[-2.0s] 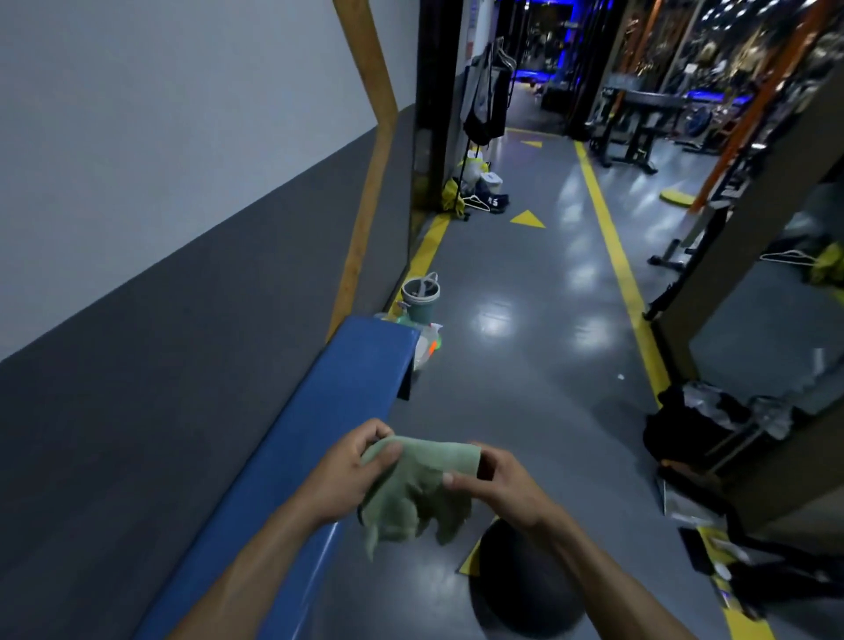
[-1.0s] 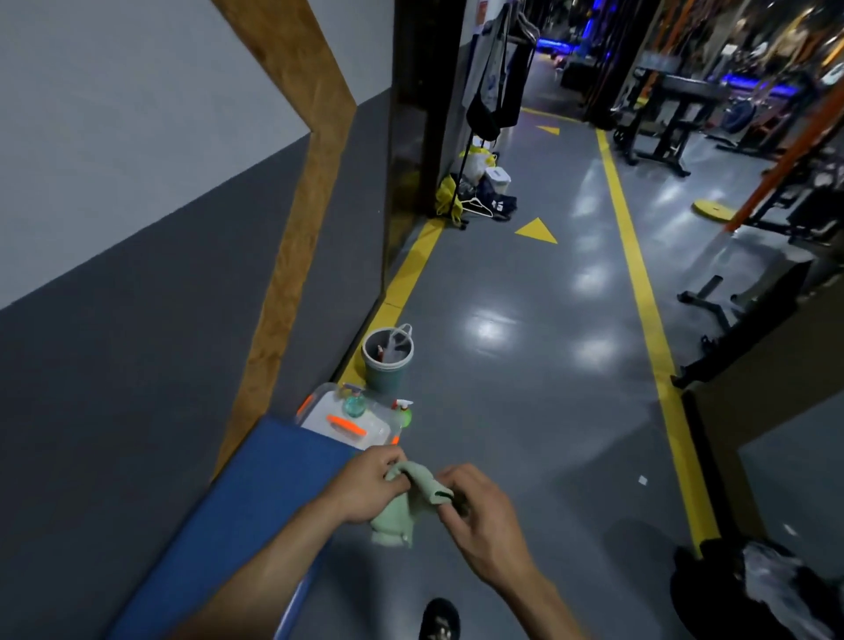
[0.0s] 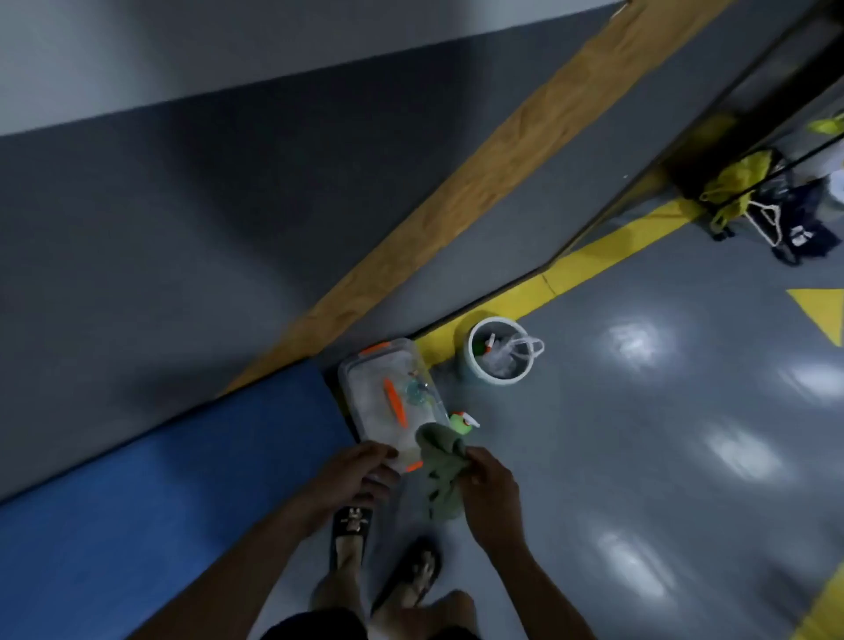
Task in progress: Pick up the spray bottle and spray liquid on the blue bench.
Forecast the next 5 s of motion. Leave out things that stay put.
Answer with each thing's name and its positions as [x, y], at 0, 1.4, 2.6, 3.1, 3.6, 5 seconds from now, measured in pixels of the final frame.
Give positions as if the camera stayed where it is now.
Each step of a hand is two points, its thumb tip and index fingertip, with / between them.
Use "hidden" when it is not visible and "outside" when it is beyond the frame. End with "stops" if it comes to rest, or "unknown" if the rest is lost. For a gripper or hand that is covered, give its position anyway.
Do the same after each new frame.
light green cloth: [443, 466] [413, 434] stops
teal transparent spray bottle: [418, 391] [415, 388] [376, 447] [358, 476] [323, 586] [417, 527]
left hand: [383, 451]/[395, 465] [372, 448]/[381, 448] [346, 438]/[361, 439] [240, 491]/[237, 512] outside [213, 614]/[260, 637]
right hand: [464, 482]/[450, 460] [414, 385]/[424, 382] [340, 400]/[351, 419] [260, 450]/[279, 467] [219, 617]/[216, 591] [338, 536]/[321, 547]

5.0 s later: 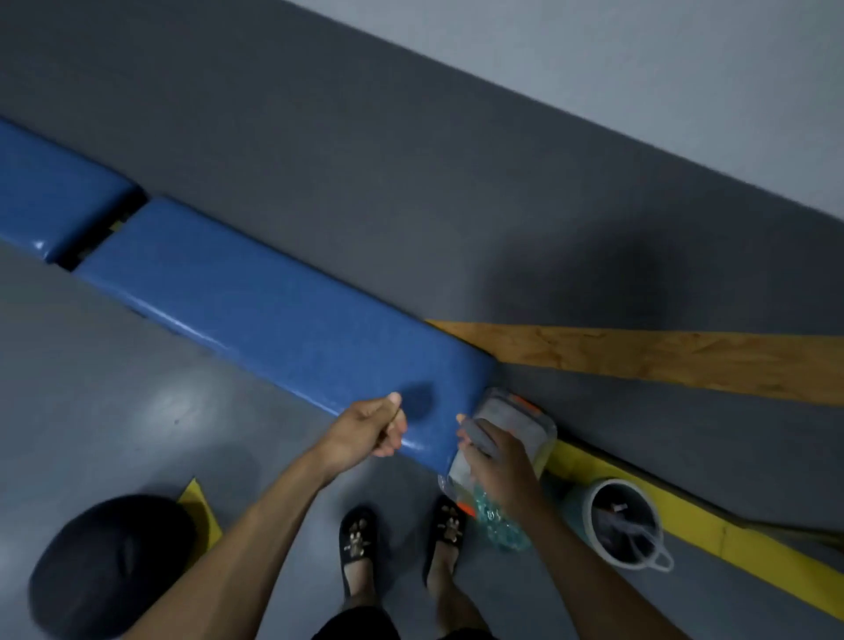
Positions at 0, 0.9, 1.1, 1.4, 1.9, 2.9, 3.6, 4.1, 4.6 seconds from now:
teal transparent spray bottle: [497, 508] [537, 520] [539, 491] [550, 457] [518, 476] [462, 433] [402, 439] [433, 371] [373, 402]
left hand: [395, 395]/[400, 432] [388, 449]/[401, 479] [391, 442]/[403, 473] [390, 428]/[408, 457] [380, 423]/[397, 451] [265, 380]/[279, 407] [260, 362]/[275, 385] [258, 331]/[273, 363] [217, 343]/[236, 349]
right hand: [465, 445]/[454, 437] [502, 464]/[497, 457] [513, 433]/[510, 430] [530, 401]/[526, 400] [478, 435]/[481, 436] [456, 377]/[456, 379] [378, 396]/[383, 400] [416, 328]/[417, 335] [326, 385]/[335, 386]

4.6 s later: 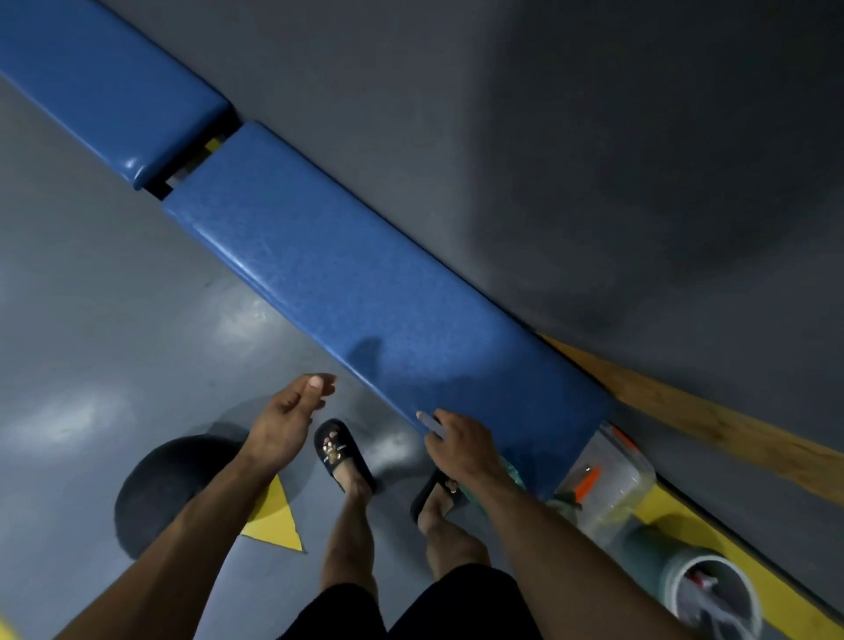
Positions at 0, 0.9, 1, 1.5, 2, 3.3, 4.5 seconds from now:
teal transparent spray bottle: [488, 472] [383, 451] [367, 456] [420, 342] [382, 355] [265, 326] [256, 260]
left hand: [316, 376]/[336, 381] [214, 337]/[237, 344] [204, 333]/[229, 341] [194, 279]/[219, 292] [208, 241]/[237, 256] [105, 210]/[140, 229] [70, 151]/[108, 178]
right hand: [431, 434]/[441, 437] [361, 385]/[370, 384] [342, 391]/[352, 387] [410, 281]/[414, 291] [336, 323]/[347, 326] [254, 276]/[260, 282] [251, 220]/[254, 224]

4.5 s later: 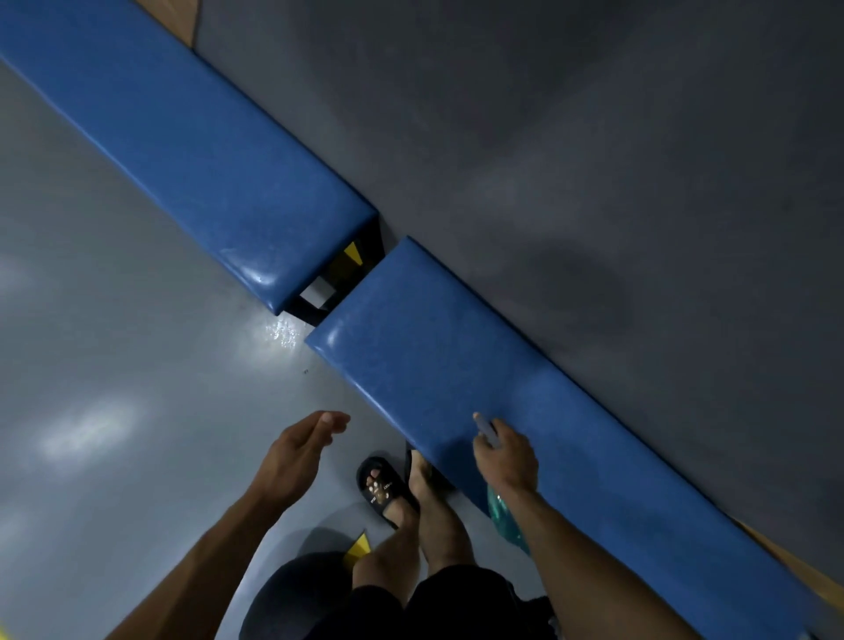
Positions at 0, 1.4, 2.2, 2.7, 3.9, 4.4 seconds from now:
teal transparent spray bottle: [502, 507] [511, 423] [407, 432] [362, 413] [358, 381] [310, 337]
left hand: [325, 410]/[348, 419] [316, 380]/[338, 391] [229, 350]/[257, 366] [191, 329]/[222, 342] [179, 291]/[209, 306] [127, 276]/[158, 285]
right hand: [480, 439]/[483, 444] [502, 361]/[503, 372] [399, 372]/[400, 373] [356, 352]/[361, 359] [341, 323]/[345, 325] [265, 299]/[270, 299]

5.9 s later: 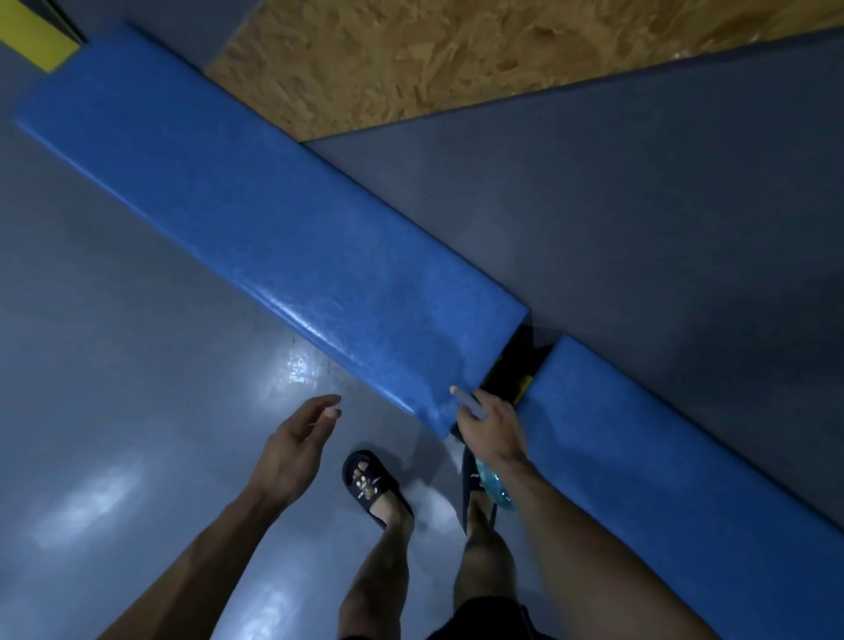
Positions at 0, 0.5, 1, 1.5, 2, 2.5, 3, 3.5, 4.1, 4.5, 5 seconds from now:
teal transparent spray bottle: [492, 476] [501, 412] [489, 392] [478, 378] [471, 364] [400, 387] [394, 366] [373, 295] [317, 380] [342, 258] [318, 280]
left hand: [333, 408]/[341, 401] [307, 399]/[318, 390] [328, 356]/[338, 357] [311, 345]/[321, 348] [295, 348]/[307, 345] [216, 323]/[232, 327] [168, 296]/[198, 305] [131, 281]/[166, 294] [136, 257]/[169, 270] [138, 235]/[170, 249] [145, 211]/[171, 224]
right hand: [461, 410]/[465, 409] [485, 348]/[486, 355] [462, 337]/[470, 342] [453, 323]/[459, 328] [438, 309]/[446, 317] [378, 334]/[384, 338] [384, 300]/[383, 289] [365, 236]/[355, 229] [291, 321]/[300, 319] [329, 207]/[330, 213] [285, 239]/[296, 244]

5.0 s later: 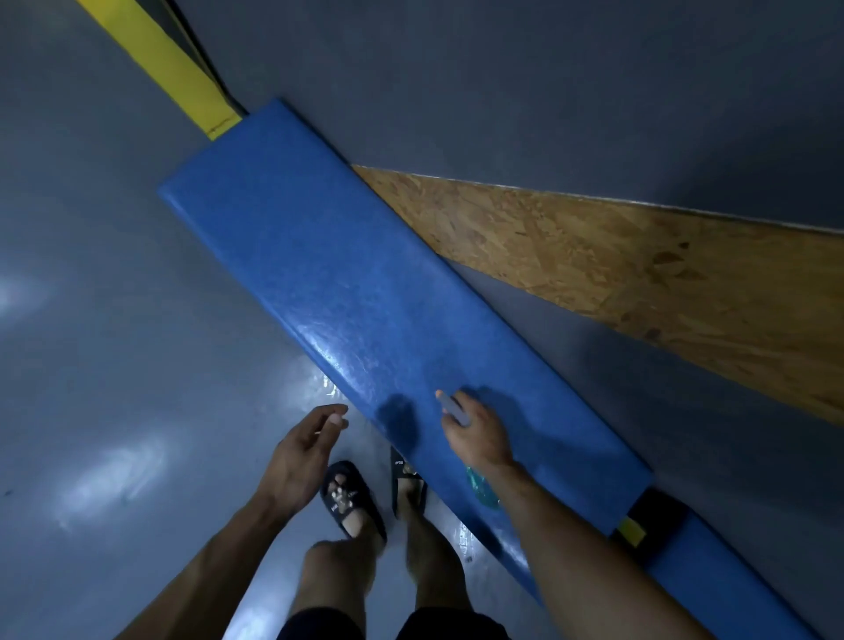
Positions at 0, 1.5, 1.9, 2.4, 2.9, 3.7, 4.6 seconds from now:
teal transparent spray bottle: [480, 479] [344, 461] [396, 367] [363, 377] [352, 362] [360, 312] [296, 246]
left hand: [336, 414]/[348, 412] [185, 353]/[203, 353] [183, 329]/[207, 335] [188, 296]/[216, 305] [174, 265]/[206, 280] [195, 230]/[210, 231] [102, 171]/[129, 183]
right hand: [445, 417]/[454, 421] [332, 391]/[337, 397] [395, 304]/[398, 315] [353, 318]/[347, 318] [335, 307]/[339, 309] [297, 290]/[307, 290] [305, 193]/[299, 192]

